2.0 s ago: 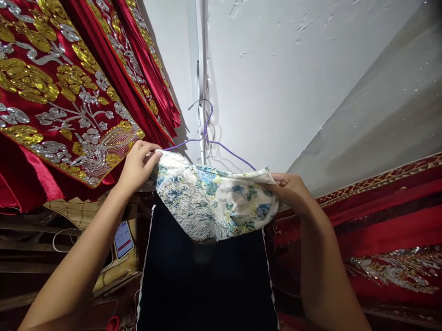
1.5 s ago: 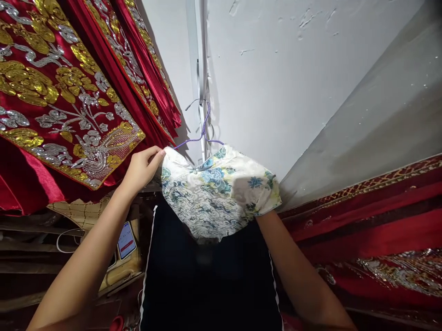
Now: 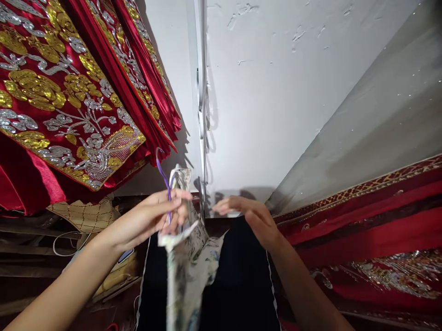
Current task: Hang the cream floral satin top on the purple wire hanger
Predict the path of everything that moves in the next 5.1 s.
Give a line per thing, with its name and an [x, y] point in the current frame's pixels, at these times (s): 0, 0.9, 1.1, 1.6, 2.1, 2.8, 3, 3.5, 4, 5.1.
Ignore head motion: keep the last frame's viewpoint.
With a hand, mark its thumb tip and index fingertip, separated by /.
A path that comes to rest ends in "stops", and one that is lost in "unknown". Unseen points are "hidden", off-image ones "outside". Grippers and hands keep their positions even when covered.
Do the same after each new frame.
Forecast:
cream floral satin top: [189, 257] [209, 187] [209, 192] [208, 190] [203, 186] [210, 191] [208, 191] [206, 194] [206, 193] [218, 192]
purple wire hanger: [168, 191] [199, 136] [198, 147] stops
left hand: [185, 199]/[192, 200] [188, 189]/[191, 171] [199, 200]/[201, 184] [203, 218]/[204, 224] [204, 220]/[213, 214] [206, 179]/[194, 172] [205, 165]/[194, 152] [209, 173]/[198, 166] [203, 174]/[192, 175] [200, 175]/[183, 163]
right hand: [247, 217]/[218, 213] [265, 147]/[261, 151] [265, 163]/[261, 165] [264, 170]/[260, 171] [210, 219]/[208, 219] [209, 216]/[213, 223] [208, 214]/[213, 221] [214, 172]/[207, 167] [207, 173]/[204, 175] [278, 167]/[275, 169]

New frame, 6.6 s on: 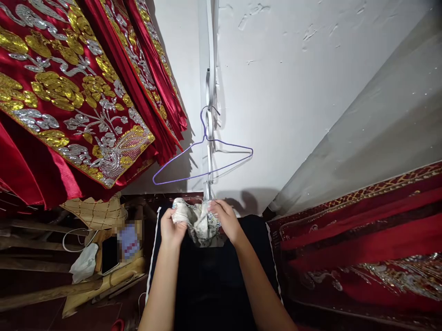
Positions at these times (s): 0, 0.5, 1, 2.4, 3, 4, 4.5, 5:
cream floral satin top: [198, 222] [224, 227] [225, 211] [203, 204] [219, 195] [223, 196] [225, 197] [216, 194]
purple wire hanger: [207, 154] [207, 154] [207, 154] [211, 155] [210, 150] [201, 146] stops
left hand: [178, 209]/[177, 205] [213, 214]/[217, 204] [200, 213]/[194, 220] [170, 169]/[179, 156] [174, 168]/[179, 165] [173, 155]/[177, 158] [175, 154]/[179, 156] [165, 166]/[166, 164]
right hand: [212, 202]/[209, 206] [219, 193]/[214, 201] [239, 181]/[229, 174] [227, 188]/[228, 192] [267, 173]/[266, 156] unknown

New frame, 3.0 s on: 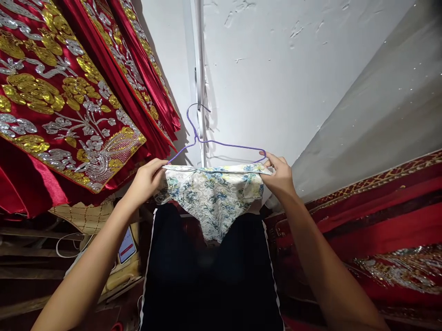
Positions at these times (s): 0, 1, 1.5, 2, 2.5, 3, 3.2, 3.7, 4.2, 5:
cream floral satin top: [212, 195] [216, 196] [219, 196] [209, 194] [204, 191] [188, 266] [169, 264] [225, 191] [209, 193] [193, 195]
purple wire hanger: [202, 150] [194, 145] [195, 145] [194, 144] [156, 153] [171, 217] [163, 207] [237, 136] [202, 150] [202, 147]
left hand: [166, 169]/[172, 166] [165, 156]/[170, 159] [166, 154]/[172, 157] [156, 167]/[158, 165] [154, 164]/[156, 166] [210, 192]/[224, 203] [205, 181]/[219, 189] [157, 188]/[173, 189] [175, 204]/[173, 198] [184, 214]/[189, 213]

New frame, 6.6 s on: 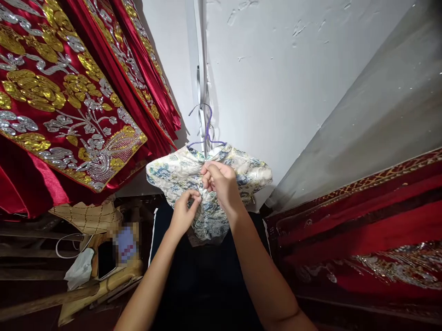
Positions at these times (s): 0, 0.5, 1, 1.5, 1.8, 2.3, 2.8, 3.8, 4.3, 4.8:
cream floral satin top: [206, 191] [205, 193] [208, 185] [217, 200] [222, 206] [222, 212] [212, 201] [204, 200] [201, 203] [204, 204]
purple wire hanger: [208, 143] [208, 143] [208, 143] [208, 143] [208, 143] [208, 143] [208, 143] [222, 149] [222, 149] [213, 149]
left hand: [201, 198]/[201, 196] [200, 158]/[201, 163] [161, 189]/[166, 192] [189, 196]/[194, 199] [221, 202]/[224, 207] [204, 216]/[204, 224] [202, 205]/[204, 205] [159, 192]/[160, 194] [161, 193]/[161, 197] [172, 169]/[181, 162]
right hand: [205, 164]/[201, 174] [208, 173]/[206, 182] [205, 198]/[205, 207] [228, 210]/[230, 220] [225, 193]/[215, 203] [240, 175]/[245, 172] [209, 180]/[203, 173] [235, 178]/[237, 180] [229, 181]/[233, 183] [236, 184]/[236, 176]

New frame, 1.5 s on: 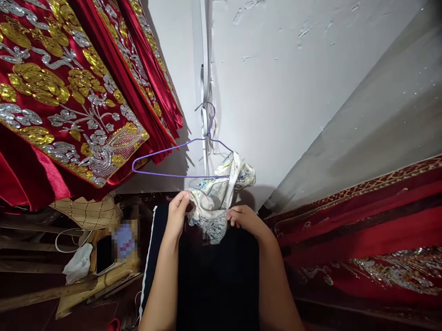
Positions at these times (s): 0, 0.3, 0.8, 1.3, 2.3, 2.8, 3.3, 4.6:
cream floral satin top: [218, 200] [222, 206] [221, 213] [213, 201] [204, 200] [201, 203] [204, 203] [218, 193]
purple wire hanger: [200, 152] [200, 152] [200, 152] [200, 152] [222, 150] [222, 151] [215, 150] [209, 146]
left hand: [190, 196]/[195, 198] [221, 202]/[224, 208] [204, 216]/[203, 224] [202, 205]/[204, 205] [160, 190]/[161, 193] [162, 192]/[162, 196] [174, 168]/[183, 161] [168, 162]/[167, 167]
right hand: [228, 211]/[230, 221] [226, 193]/[216, 203] [241, 176]/[247, 173] [211, 180]/[205, 172] [236, 179]/[238, 181] [230, 182]/[234, 184] [237, 185]/[237, 177] unknown

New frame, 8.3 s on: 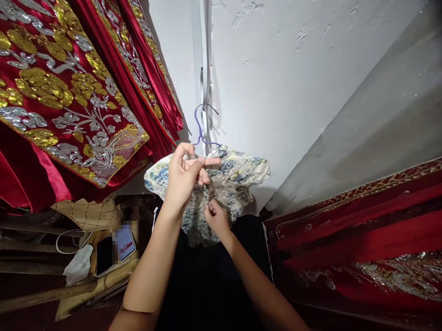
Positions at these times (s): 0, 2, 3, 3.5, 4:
cream floral satin top: [209, 188] [220, 192] [197, 224] [227, 214] [217, 205]
left hand: [209, 158]/[193, 157] [189, 182]/[187, 191] [219, 216]/[219, 219] [213, 219]/[209, 189] [192, 210]/[190, 214]
right hand: [207, 207]/[211, 213] [282, 192]/[275, 196] [210, 193]/[196, 206] [219, 224]/[228, 221] [238, 166]/[240, 168]

